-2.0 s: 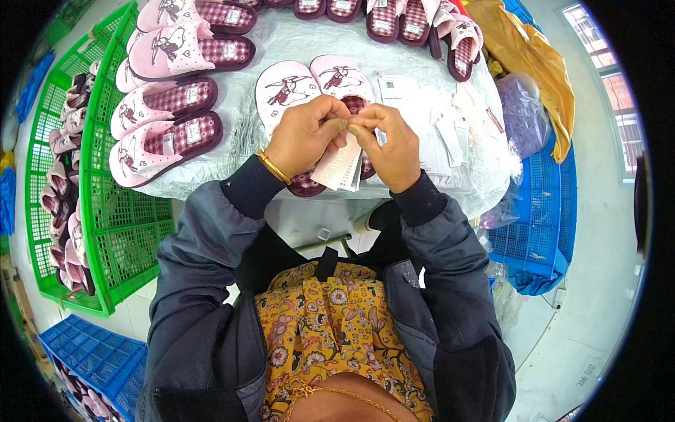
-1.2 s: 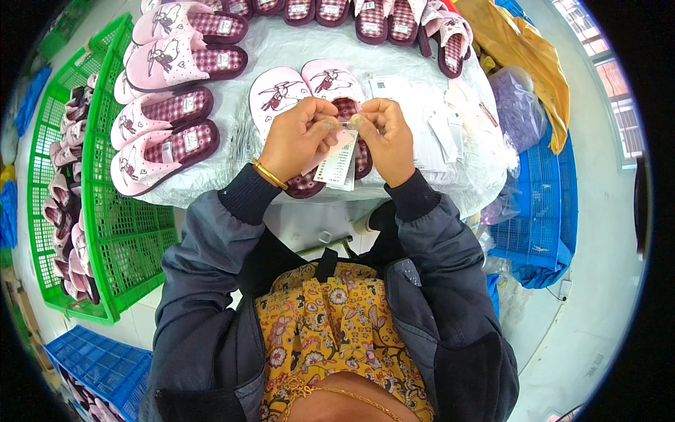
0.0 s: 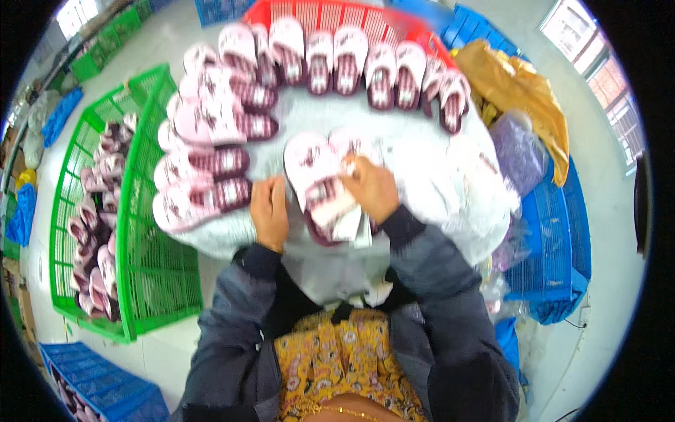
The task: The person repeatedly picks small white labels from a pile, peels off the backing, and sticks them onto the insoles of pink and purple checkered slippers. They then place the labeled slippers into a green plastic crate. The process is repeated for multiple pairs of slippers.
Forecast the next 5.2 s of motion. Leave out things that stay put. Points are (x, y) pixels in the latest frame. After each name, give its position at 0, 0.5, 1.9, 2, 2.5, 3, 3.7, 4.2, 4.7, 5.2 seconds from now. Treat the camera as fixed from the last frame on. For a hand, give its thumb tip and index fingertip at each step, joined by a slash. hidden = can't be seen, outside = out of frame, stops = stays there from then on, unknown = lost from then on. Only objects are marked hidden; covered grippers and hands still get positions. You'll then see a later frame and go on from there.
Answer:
pair of pink checkered slippers: (331, 179) (371, 65) hidden hidden hidden hidden hidden hidden hidden hidden
pair of pink checkered slippers: (218, 124) (218, 124) (339, 183) stops
bunch of pink and white tags: (346, 216) (404, 110) hidden hidden hidden hidden hidden hidden hidden hidden
pale pink paper tag: hidden hidden hidden hidden hidden hidden (470, 133) (455, 175) (478, 210) (452, 191)
left hand: (282, 184)/(283, 182) (283, 186)/(285, 182) (301, 190)/(293, 181) (297, 185)/(291, 179) (276, 189)/(272, 177) (294, 189)/(290, 175) (397, 177)/(397, 162) (459, 173)/(456, 174) (480, 198)/(478, 197) (452, 178)/(459, 183)
right hand: (344, 177)/(350, 161) (404, 64)/(412, 50) (344, 180)/(348, 181) (347, 185)/(350, 183) (494, 270)/(479, 267) (458, 164)/(463, 152) (474, 142)/(470, 142) (469, 249)/(478, 240) (448, 274)/(449, 273) (466, 274)/(464, 276)

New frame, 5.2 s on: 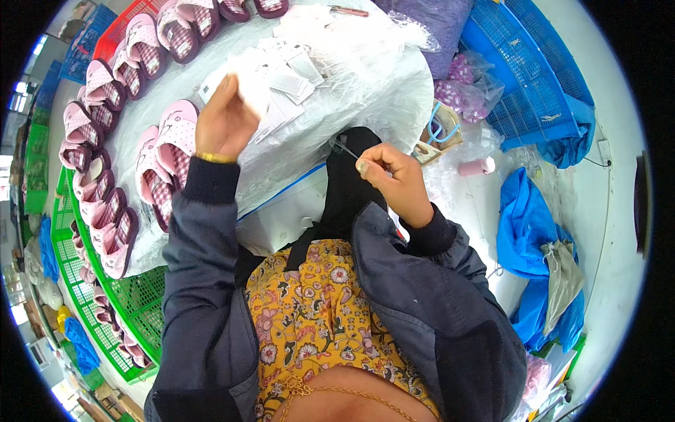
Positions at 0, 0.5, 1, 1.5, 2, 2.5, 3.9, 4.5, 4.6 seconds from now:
pale pink paper tag: (251, 91) (303, 182) (306, 218) (307, 217) (288, 186) (286, 183) (287, 204) hidden hidden
thin clear plastic tag fastener: (348, 151) (325, 213) (295, 179) (308, 155) (294, 181) (292, 181) (289, 189) (246, 142) hidden
left hand: (237, 81)/(253, 76) (282, 169)/(298, 169) (292, 207)/(298, 208) (295, 205)/(301, 207) (281, 184)/(282, 180) (282, 186)/(284, 180) (281, 188)/(280, 187) (238, 166)/(231, 149) (237, 171)/(230, 153)
right hand: (358, 167)/(360, 169) (328, 222)/(325, 216) (303, 170)/(292, 162) (317, 143)/(302, 139) (301, 183)/(303, 186) (295, 188)/(301, 193) (297, 193)/(296, 170) (256, 141)/(250, 134) (257, 141)/(249, 134)

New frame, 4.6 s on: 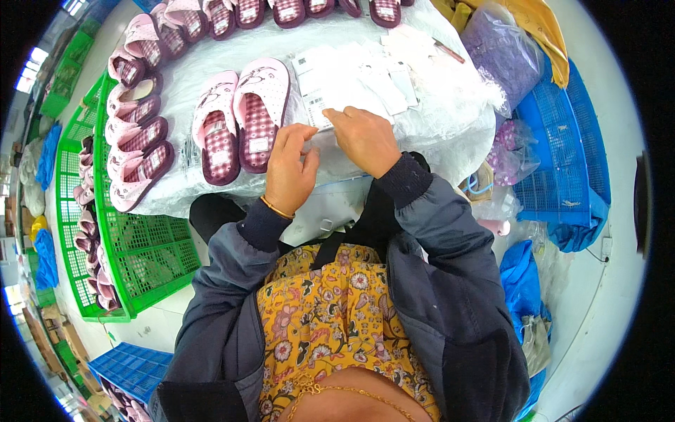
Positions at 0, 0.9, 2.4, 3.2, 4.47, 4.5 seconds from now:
white printed label with QR code: (317, 110) (317, 171) (336, 192) (334, 187) (341, 203) (337, 204)
left hand: (312, 151)/(314, 131) (314, 155)/(319, 153) (335, 178)/(339, 175) (330, 173)/(333, 170) (335, 184)/(339, 184) (336, 182)/(340, 182)
right hand: (340, 131)/(336, 121) (336, 200)/(332, 180) (356, 179)/(358, 173) (359, 166)/(361, 161) (357, 182)/(356, 173) (356, 184)/(355, 175)

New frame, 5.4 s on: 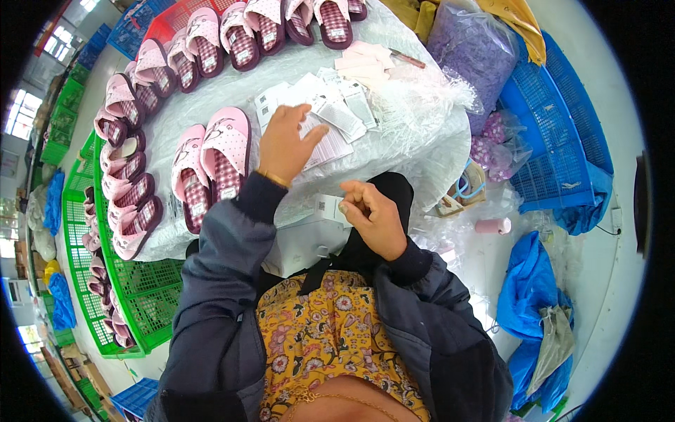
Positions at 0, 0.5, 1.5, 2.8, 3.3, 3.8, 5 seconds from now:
thin clear plastic tag fastener: (346, 200) (350, 197) (356, 145) hidden (323, 155) hidden (315, 183)
white printed label with QR code: (333, 209) (341, 218) (349, 191) (354, 173) (330, 208) hidden hidden
white paper label: (335, 114) (339, 116) (328, 147) (309, 135) hidden hidden hidden
white printed label: hidden hidden hidden hidden hidden (299, 141) (309, 177)
left hand: (324, 134)/(310, 113) (321, 111)/(306, 109) (305, 148)/(293, 159) (297, 111)/(288, 130) (293, 104)/(276, 124) (281, 106)/(265, 131) (302, 186)/(302, 185)
right hand: (344, 207)/(345, 189) (353, 205)/(354, 189) (361, 143)/(360, 137) (358, 114)/(358, 110) (321, 151)/(325, 139) (309, 141)/(311, 133) (315, 185)/(321, 167)

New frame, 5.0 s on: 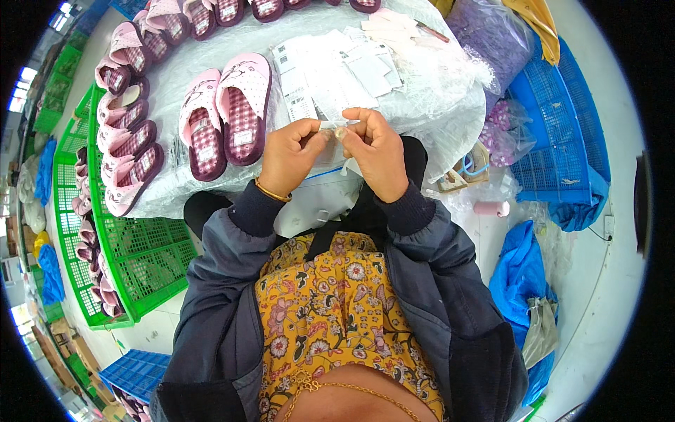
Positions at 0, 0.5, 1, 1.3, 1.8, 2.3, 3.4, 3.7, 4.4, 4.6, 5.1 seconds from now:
thin clear plastic tag fastener: (340, 132) (338, 137) (335, 163) (351, 153) (372, 159) (367, 162) (365, 144) (334, 114) (322, 120) (324, 131) (302, 167)
white printed label with QR code: hidden (332, 175) (336, 195) (334, 184) (358, 166) (354, 172) (356, 168) (352, 164) (322, 167) (321, 169) (300, 190)
white printed label: (332, 126) (330, 150) (337, 184) (339, 175) hidden hidden hidden hidden hidden hidden hidden
small white printed label: hidden hidden hidden hidden hidden (331, 59) (314, 50) (330, 95) (330, 109) (333, 124) (300, 175)
left hand: (325, 135)/(324, 134) (327, 145)/(330, 141) (325, 156)/(323, 156) (341, 126)/(338, 120) (335, 46)/(330, 40) (325, 68)/(319, 53) (307, 43)/(305, 42) (319, 85)/(326, 79) (313, 102)/(326, 99) (314, 127)/(322, 122) (296, 160)/(295, 156)
right hand: (340, 133)/(346, 117) (341, 142)/(343, 137) (344, 166)/(349, 150) (353, 156)/(354, 149) (372, 162)/(372, 156) (369, 163)/(369, 159) (367, 145)/(366, 141) (338, 118)/(349, 97) (326, 122)/(335, 108) (325, 134)/(333, 124) (309, 167)/(310, 159)

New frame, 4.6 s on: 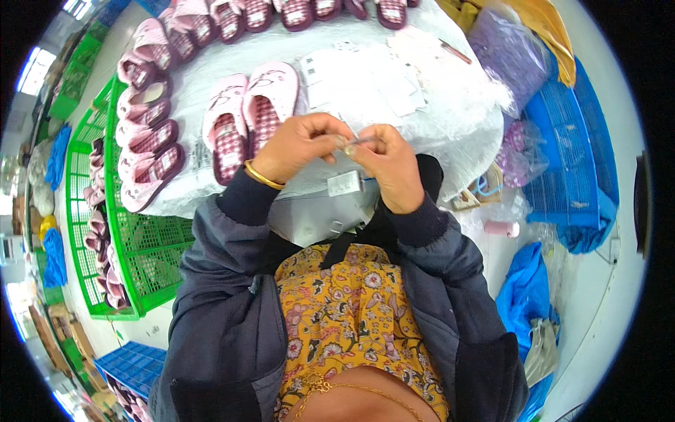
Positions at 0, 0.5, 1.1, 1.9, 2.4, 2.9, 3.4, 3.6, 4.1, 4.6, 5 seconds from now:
pair of pink checkered slippers: (249, 118) (249, 118) (253, 126) (268, 127) (269, 127) (269, 127) (269, 126) (265, 126) (253, 129) (265, 127) (265, 126)
pale pink paper tag: hidden hidden (276, 213) hidden hidden hidden (305, 190) (302, 189) (290, 187) (297, 194) (299, 193)
thin clear plastic tag fastener: (349, 147) (326, 180) (280, 176) hidden hidden hidden hidden (281, 108) (268, 110) hidden hidden
white printed label with QR code: (344, 184) (323, 202) (261, 200) hidden hidden hidden hidden hidden (283, 197) stops
small white printed label: (359, 140) (324, 188) hidden hidden hidden hidden hidden hidden hidden hidden hidden
left hand: (340, 143)/(347, 138) (321, 174)/(320, 169) (245, 111)/(255, 103) (269, 110)/(274, 107) (269, 112)/(280, 106) (274, 109)/(277, 103) (277, 108)/(279, 101) (264, 106)/(268, 100) (244, 114)/(245, 106) (252, 136)/(260, 121) (253, 136)/(262, 122)
right hand: (351, 150)/(358, 140) (333, 181)/(334, 173) (278, 175)/(275, 173) (290, 123)/(296, 111) (287, 121)/(295, 111) (286, 118)/(292, 110) (287, 119)/(294, 104) (279, 119)/(288, 108) (271, 118)/(273, 114) (276, 138)/(273, 125) (276, 138)/(275, 125)

